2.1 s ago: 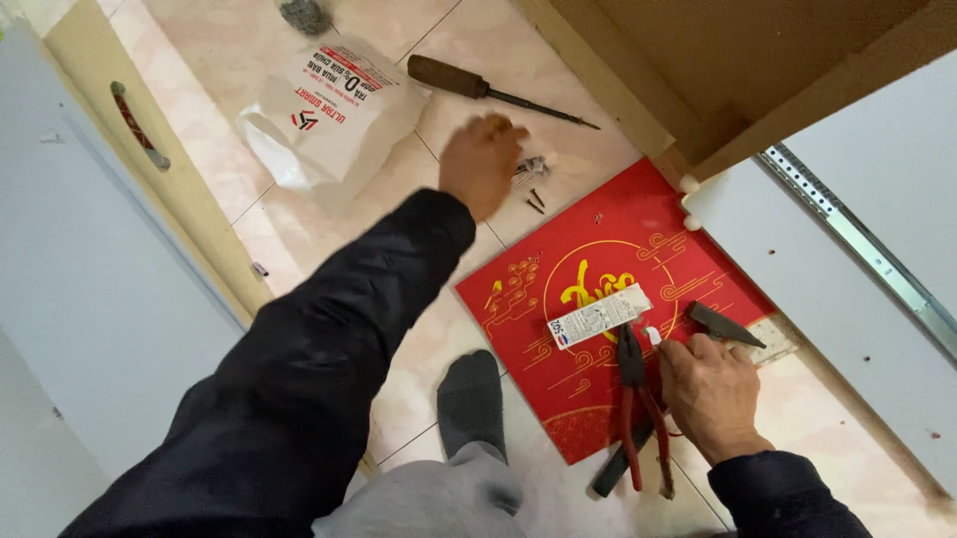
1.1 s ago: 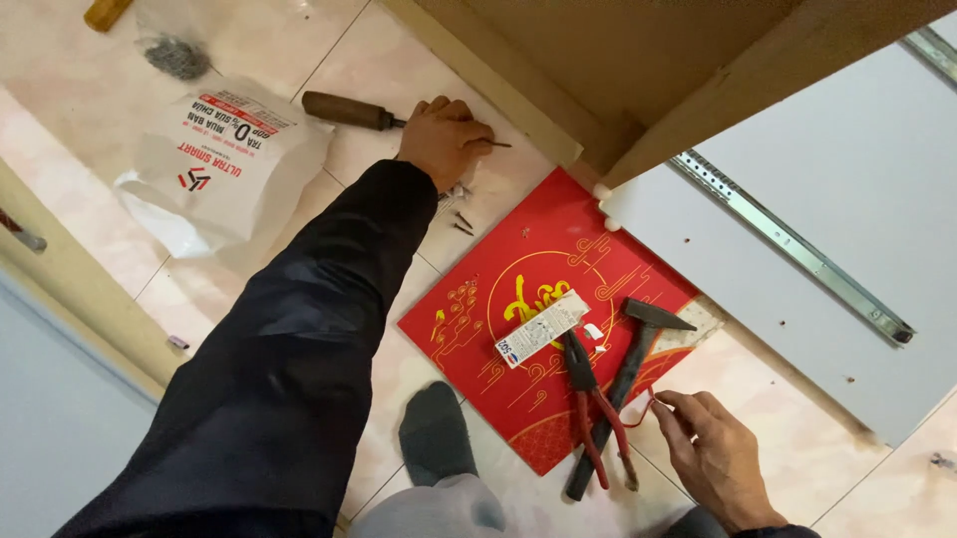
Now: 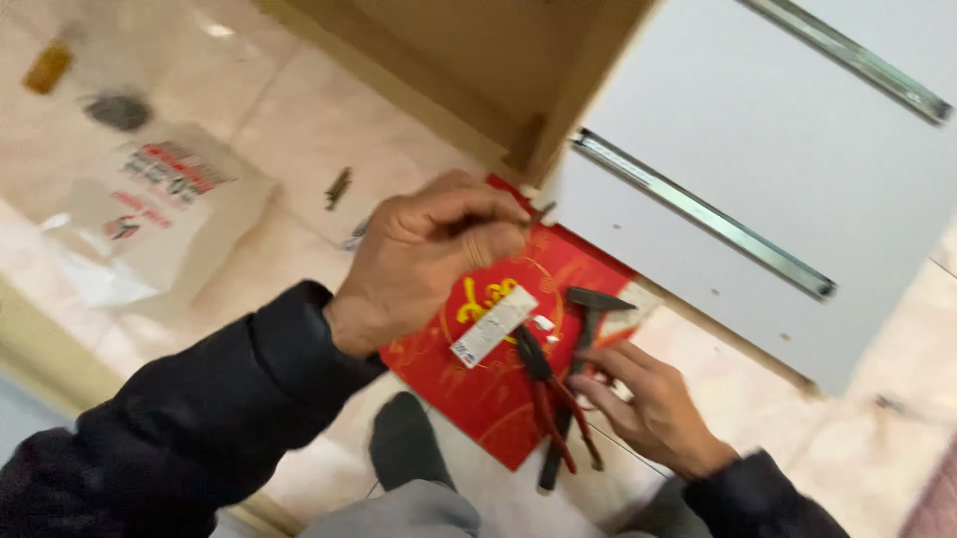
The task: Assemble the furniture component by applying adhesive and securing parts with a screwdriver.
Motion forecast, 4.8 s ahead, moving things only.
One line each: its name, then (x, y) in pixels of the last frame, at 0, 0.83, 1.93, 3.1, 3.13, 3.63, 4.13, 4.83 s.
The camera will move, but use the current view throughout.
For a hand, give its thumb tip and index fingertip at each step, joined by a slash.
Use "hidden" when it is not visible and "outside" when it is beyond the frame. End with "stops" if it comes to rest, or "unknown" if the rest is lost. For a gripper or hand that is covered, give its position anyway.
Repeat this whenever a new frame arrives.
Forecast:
wooden-handled screwdriver: (535, 218) (757, 430) (891, 496) (929, 419) (928, 419) (932, 398) outside outside
thin red string: (615, 339) (590, 382) stops
left hand: (518, 238)/(522, 218) (751, 302)/(748, 307) (848, 358)/(840, 376) (797, 333)/(810, 345) (797, 333)/(810, 345) (796, 329)/(809, 338) (785, 340)/(795, 348) (792, 341)/(801, 346)
right hand: (576, 384)/(579, 360) (684, 446)/(662, 432) (853, 522)/(844, 491) outside outside outside outside (955, 363)/outside

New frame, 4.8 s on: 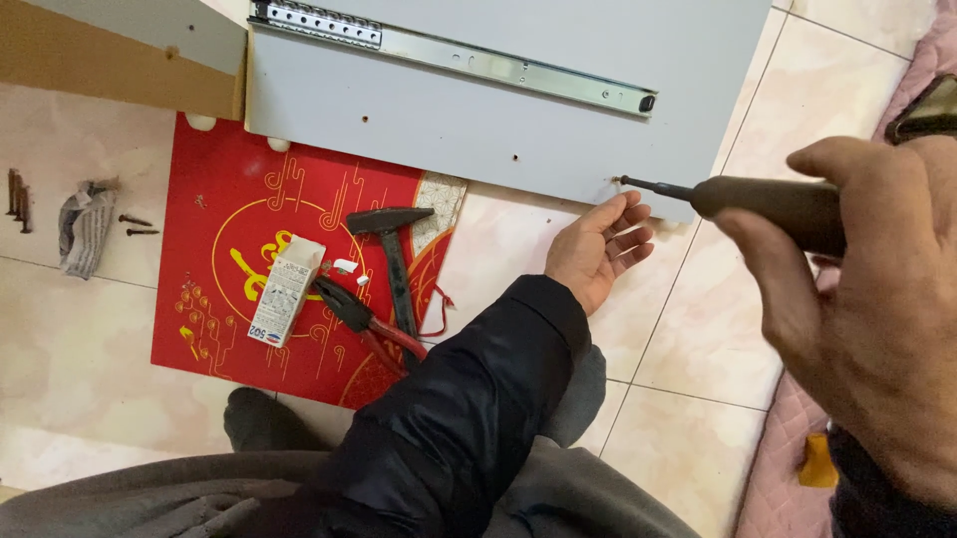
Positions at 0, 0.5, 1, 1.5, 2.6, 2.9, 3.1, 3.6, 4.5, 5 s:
wooden-handled screwdriver: (703, 197) (696, 194) (693, 188) (686, 186) (664, 196) (664, 181) (666, 189) (664, 188) (673, 190) (671, 199)
left hand: (620, 198)/(636, 199) (612, 179)/(640, 192) (613, 174)/(638, 180) (613, 173)/(639, 181) (614, 171)/(637, 182) (614, 170)/(635, 183) (616, 168)/(639, 182) (614, 176)/(637, 183) (618, 166)/(635, 187) (620, 169)/(637, 186)
right hand: (728, 205)/(807, 165) (745, 225)/(786, 163) (722, 192)/(795, 141) (692, 184)/(789, 151) (672, 223)/(718, 152) (654, 187)/(736, 142) (662, 203)/(724, 167) (679, 207)/(697, 169) (746, 207)/(699, 163) (699, 209)/(693, 191)

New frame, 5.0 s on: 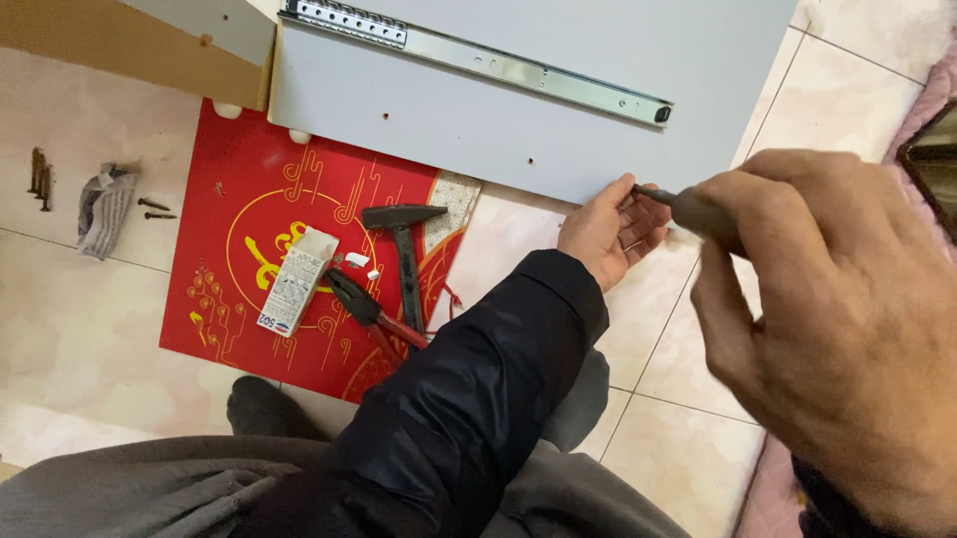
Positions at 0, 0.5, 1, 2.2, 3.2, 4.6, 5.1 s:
wooden-handled screwdriver: (683, 206) (678, 212) (678, 204) (749, 320) (656, 340) (663, 351) (660, 348)
dark metal screw: hidden hidden hidden (632, 231) (606, 280) stops
left hand: (632, 176)/(649, 194) (630, 186)/(653, 190) (633, 180)/(651, 186) (635, 236)/(630, 264) (640, 210)/(618, 204) (615, 177)/(619, 180) (621, 187)/(615, 174)
right hand: (715, 212)/(710, 194) (718, 223)/(693, 214) (765, 238)/(697, 216) (809, 413)/(879, 415) (651, 402)/(677, 368) (644, 396)/(674, 371) (636, 384)/(669, 363)

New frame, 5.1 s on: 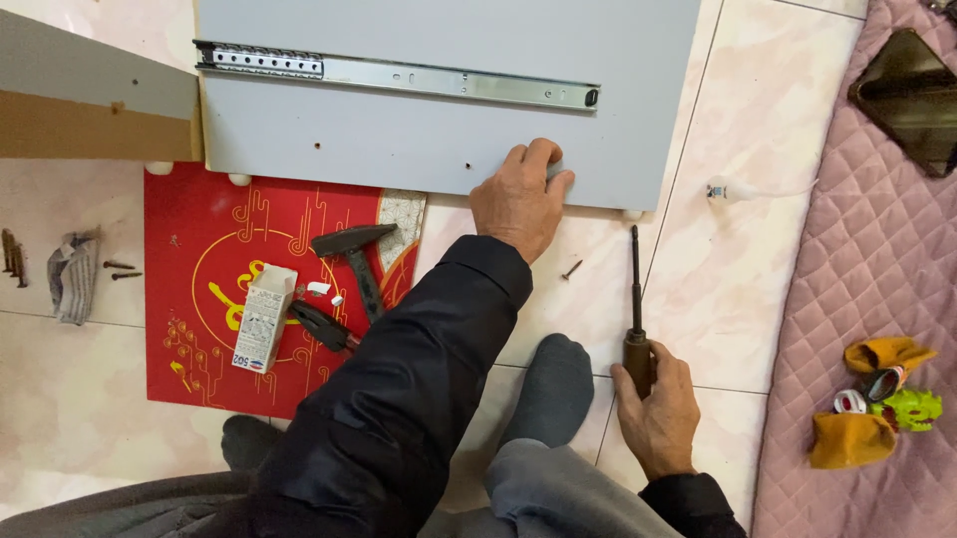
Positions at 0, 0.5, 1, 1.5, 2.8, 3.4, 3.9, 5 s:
wooden-handled screwdriver: (636, 330) (634, 331) (638, 332) (702, 283) (611, 165) (626, 171) (606, 181) (611, 319)
left hand: (562, 176)/(554, 165) (552, 172)/(554, 170) (555, 171)/(554, 168) (549, 206)/(542, 181) (535, 202)/(528, 195) (535, 203)/(529, 197) (536, 198)/(530, 192) (551, 223)/(571, 181)
right hand: (615, 370)/(647, 344) (617, 361)/(646, 341) (612, 361)/(645, 340) (624, 303)/(674, 275) (569, 184)/(589, 154) (560, 180)/(580, 152) (566, 195)/(586, 165) (598, 358)/(617, 324)

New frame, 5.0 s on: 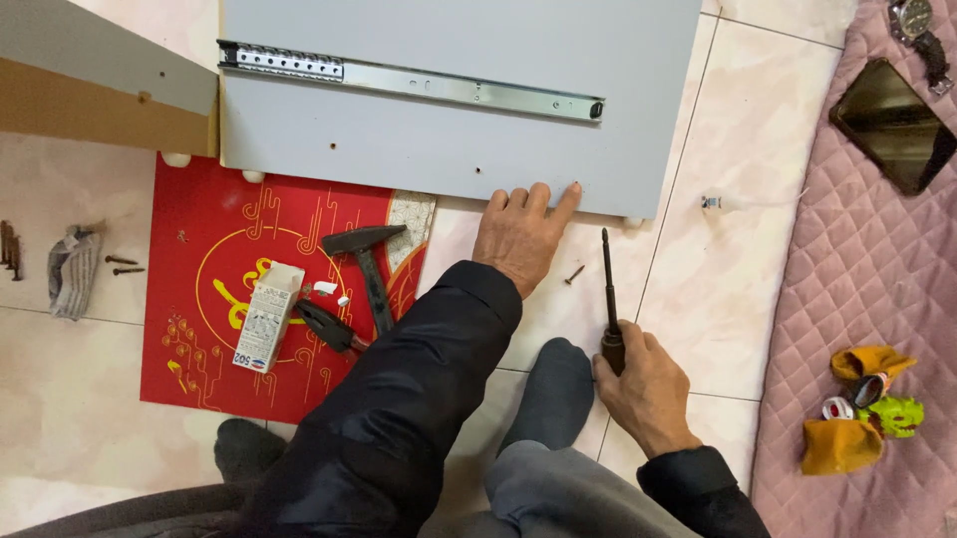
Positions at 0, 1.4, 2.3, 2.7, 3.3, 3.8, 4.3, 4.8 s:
small white glue bottle with thin nozzle: (725, 203) (726, 201) (687, 263) (689, 262) (690, 261) (680, 262) (658, 249) (638, 242)
left hand: (554, 230)/(576, 188) (561, 240)/(562, 207) (576, 283)/(562, 277) (526, 243)/(514, 228) (520, 230)/(515, 226) (542, 246)/(541, 236) (573, 275)/(563, 260) (550, 245)/(553, 195)
right hand: (599, 361)/(617, 328) (712, 207)/(741, 207) (662, 267)/(683, 261) (661, 260)/(680, 252) (666, 261)/(684, 254) (662, 268)/(677, 262) (658, 262)/(666, 246) (640, 259)/(650, 240)

